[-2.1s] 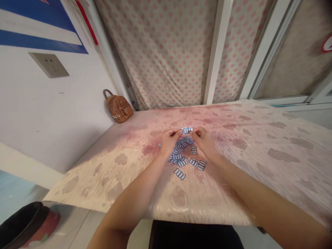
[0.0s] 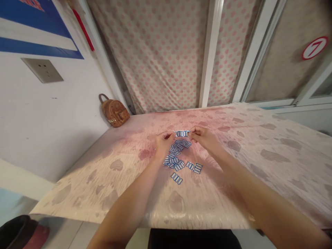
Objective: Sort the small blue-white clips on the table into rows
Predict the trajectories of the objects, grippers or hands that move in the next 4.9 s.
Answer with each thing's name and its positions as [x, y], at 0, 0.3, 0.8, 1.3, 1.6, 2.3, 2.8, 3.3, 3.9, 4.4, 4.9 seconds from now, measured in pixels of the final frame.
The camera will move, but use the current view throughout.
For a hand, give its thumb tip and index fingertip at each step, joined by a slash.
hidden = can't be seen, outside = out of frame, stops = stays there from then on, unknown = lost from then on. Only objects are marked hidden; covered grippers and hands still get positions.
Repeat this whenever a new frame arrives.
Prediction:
stack of blue-white clips: [179, 133] [182, 134] [183, 135] [182, 135] [183, 136] [172, 129] [173, 129] [179, 133] [183, 134] stops
left hand: [175, 133]/[177, 134] [178, 134]/[179, 134] [180, 135]/[181, 136] [180, 135]/[181, 135] [181, 135]/[180, 136] [170, 128]/[170, 130] [171, 129]/[171, 131] [174, 133]/[176, 134] [180, 135]/[181, 135] stops
right hand: [188, 134]/[190, 136] [188, 136]/[189, 139] [187, 137]/[188, 139] [186, 137]/[187, 135] [184, 138]/[180, 131] [191, 140]/[187, 139] [190, 141]/[190, 144] [186, 135]/[189, 139] [185, 136]/[188, 140] [184, 137]/[186, 130] [184, 138]/[181, 131]

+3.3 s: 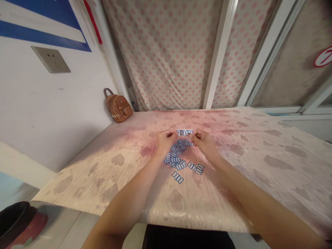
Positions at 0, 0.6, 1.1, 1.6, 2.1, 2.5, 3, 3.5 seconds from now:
right hand: [190, 135]/[193, 139] [189, 136]/[191, 140] [188, 137]/[190, 130] [187, 138]/[185, 130] [188, 136]/[190, 140] [189, 136]/[190, 139] [188, 136]/[190, 140] [190, 134]/[191, 136]

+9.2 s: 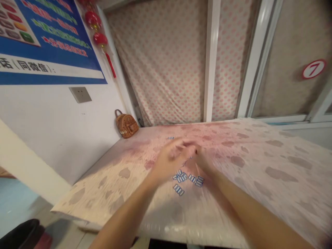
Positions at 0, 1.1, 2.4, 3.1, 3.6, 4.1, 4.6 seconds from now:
left hand: [184, 146]/[187, 143] [180, 168]/[178, 165] [176, 148]/[178, 151] [180, 169]/[181, 164] [176, 162]/[178, 158] stops
right hand: [191, 148]/[191, 154] [193, 149]/[192, 153] [182, 154]/[188, 158] [186, 151]/[190, 157] stops

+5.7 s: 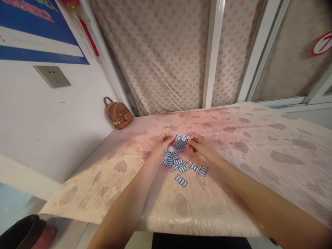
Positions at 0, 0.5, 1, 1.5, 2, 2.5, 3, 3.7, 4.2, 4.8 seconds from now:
left hand: [177, 136]/[173, 137] [183, 140]/[179, 142] [183, 140]/[181, 142] [170, 149]/[169, 147] [169, 149]/[168, 146] [168, 145]/[167, 143] [177, 145]/[176, 144] [179, 140]/[179, 141] stops
right hand: [187, 140]/[190, 144] [184, 142]/[186, 144] [183, 138]/[186, 143] [187, 137]/[189, 142] [187, 138]/[189, 142] [188, 137]/[190, 142] [189, 137]/[190, 142] [186, 142]/[187, 149] [187, 144]/[188, 150] [184, 146]/[181, 141]

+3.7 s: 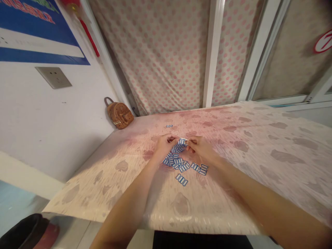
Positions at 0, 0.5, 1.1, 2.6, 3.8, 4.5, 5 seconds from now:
left hand: [179, 140]/[179, 140] [180, 141]/[181, 141] [180, 139]/[180, 140] [182, 137]/[182, 139] [184, 142]/[183, 135] [182, 138]/[181, 140] [180, 138]/[180, 139]
right hand: [186, 142]/[188, 148] [187, 143]/[188, 150] [185, 146]/[181, 140] [186, 138]/[189, 143] [185, 138]/[188, 144] [185, 142]/[180, 137] [188, 136]/[190, 140]

